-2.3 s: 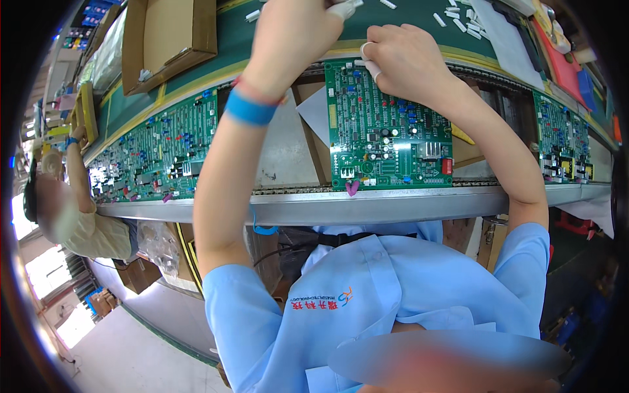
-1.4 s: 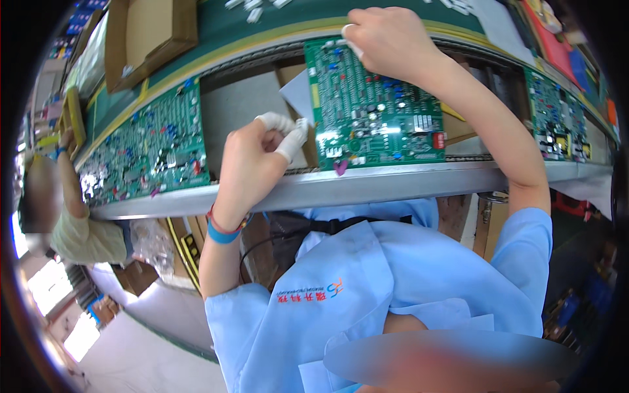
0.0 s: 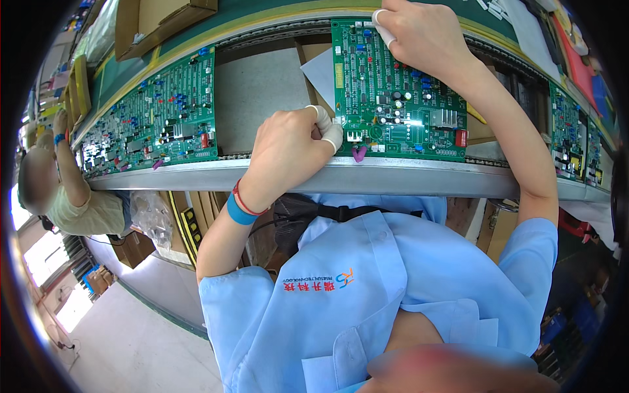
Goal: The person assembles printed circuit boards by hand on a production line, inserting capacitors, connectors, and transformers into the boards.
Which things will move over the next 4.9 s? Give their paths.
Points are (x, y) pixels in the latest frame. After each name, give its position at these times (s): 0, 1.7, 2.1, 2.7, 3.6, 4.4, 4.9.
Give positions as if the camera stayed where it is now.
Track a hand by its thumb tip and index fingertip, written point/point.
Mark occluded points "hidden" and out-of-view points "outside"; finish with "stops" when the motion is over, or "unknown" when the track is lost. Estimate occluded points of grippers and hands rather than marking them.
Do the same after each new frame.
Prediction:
small black block component: hidden hidden hidden (376, 84) (368, 113) stops
round black inductor: hidden hidden hidden (402, 80) hidden hidden (437, 73)
left hand: (330, 135)/(322, 139) (336, 127)/(316, 133) (278, 40)/(271, 41) outside (127, 32)/(122, 25) (156, 31)/(151, 31) (170, 12)/(169, 8)

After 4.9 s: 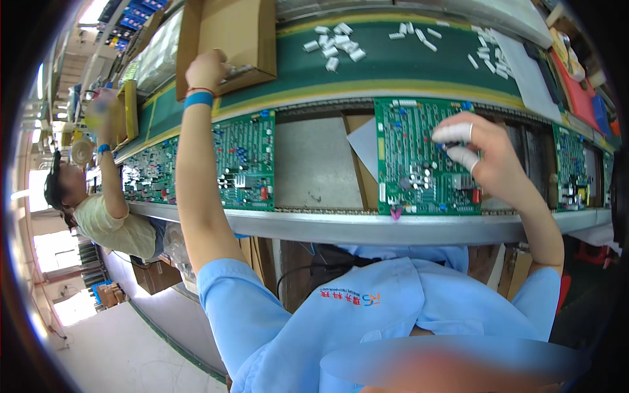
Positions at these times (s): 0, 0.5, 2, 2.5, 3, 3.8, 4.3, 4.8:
round black inductor: (454, 144) (459, 142) (462, 135) (460, 164) (462, 151) (465, 139) (469, 152) (466, 166)
small heatsink with transistor: hidden (222, 70) (367, 159) (437, 157) (448, 143) (396, 173) (392, 183) hidden
left hand: (224, 66)/(223, 61) (215, 75)/(222, 67) (363, 164)/(370, 136) (426, 167)/(432, 139) (430, 149)/(443, 133) (380, 170)/(396, 146) (373, 185)/(400, 159) (373, 189)/(398, 166)
right hand: (454, 156)/(440, 139) (457, 157)/(446, 129) (457, 150)/(452, 124) (459, 182)/(448, 159) (458, 166)/(452, 146) (462, 153)/(458, 134) (460, 162)/(460, 142) (460, 177)/(453, 154)

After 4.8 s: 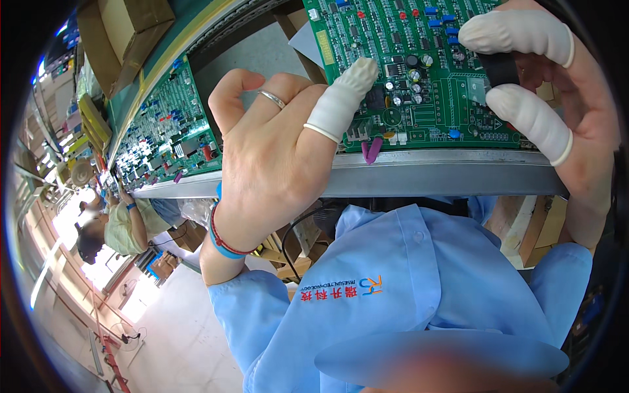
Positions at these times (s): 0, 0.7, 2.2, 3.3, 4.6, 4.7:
round black inductor: (499, 69) (501, 58) hidden (447, 116) hidden hidden
left hand: (330, 115)/(357, 73) (329, 117)/(358, 93) (343, 119)/(376, 90) (292, 128)/(280, 91) (292, 137)/(285, 123) (296, 137)/(287, 122)
right hand: (488, 91)/(466, 41) (488, 112)/(472, 72) (445, 150)/(430, 122) (469, 129)/(440, 99) unknown

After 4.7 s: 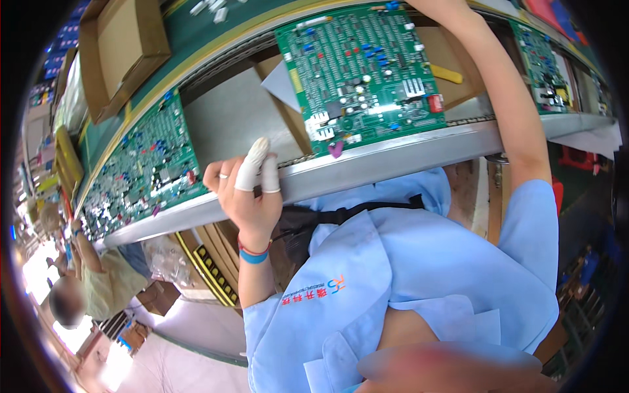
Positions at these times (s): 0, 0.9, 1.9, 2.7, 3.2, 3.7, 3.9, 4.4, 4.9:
black cylindrical capacitor: hidden hidden hidden hidden hidden outside (330, 70) (350, 128) (340, 129)
left hand: (271, 157)/(265, 141) (281, 156)/(276, 140) (281, 167)/(279, 150) (290, 171)/(286, 148) (283, 172)/(271, 146) (201, 259)/(194, 263) (208, 259)/(200, 264) (199, 256)/(194, 255) (203, 253)/(195, 255)

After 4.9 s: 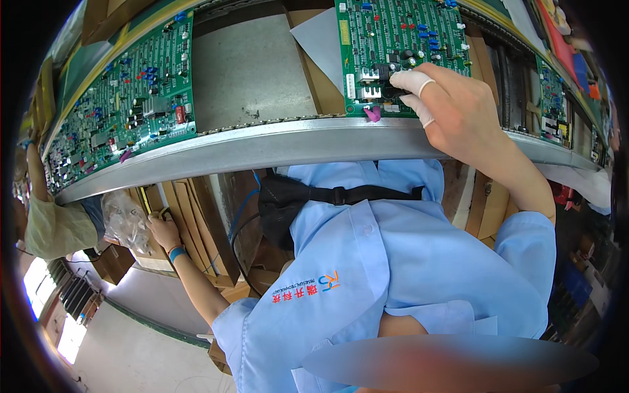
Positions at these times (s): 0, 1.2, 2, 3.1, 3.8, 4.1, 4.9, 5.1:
wide white connector: hidden outside (415, 103) hidden hidden hidden (410, 108) (410, 108)
large finned heatsink with transistor: hidden hidden hidden hidden hidden (500, 163) (550, 169) (495, 118)
left hand: (165, 212)/(157, 213) (257, 172)/(268, 161) (337, 121)/(345, 94) (298, 132)/(293, 110) (164, 196)/(152, 197) (166, 188)/(154, 189) (158, 213)/(150, 211) (164, 215)/(158, 213)
right hand: (414, 101)/(401, 84) outside (423, 105)/(421, 93) (484, 94)/(476, 74) (539, 194)/(545, 191) (498, 166)/(506, 164) (554, 180)/(557, 147) (494, 133)/(504, 101)

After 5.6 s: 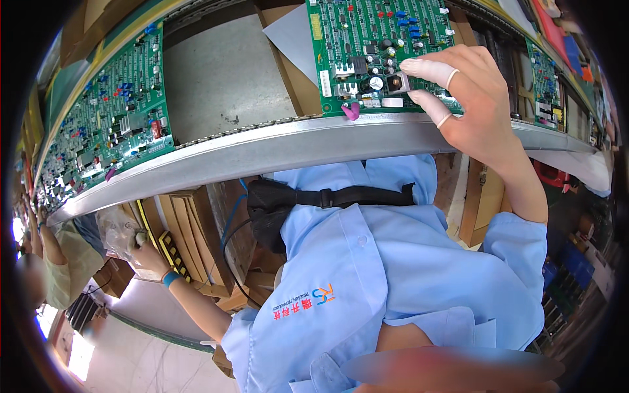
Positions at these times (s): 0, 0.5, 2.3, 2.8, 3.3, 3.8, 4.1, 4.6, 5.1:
green circuit board: (383, 49) (383, 49) (383, 49) (383, 49) (383, 49) (424, 44) (474, 61) (509, 72) (532, 81)
large finned heatsink with transistor: (401, 84) (396, 82) hidden hidden (371, 82) (371, 82) (371, 82) (371, 82) hidden
yellow and black transformer: (141, 241) (127, 248) (423, 68) (421, 75) (561, 120) stops
left hand: (138, 237)/(134, 237) (119, 254)/(113, 242) (410, 85)/(446, 21) (398, 92)/(406, 42) (296, 8)/outside (363, 17)/outside (455, 51)/(408, 10) (509, 78)/(482, 38) (481, 98)/(453, 40)

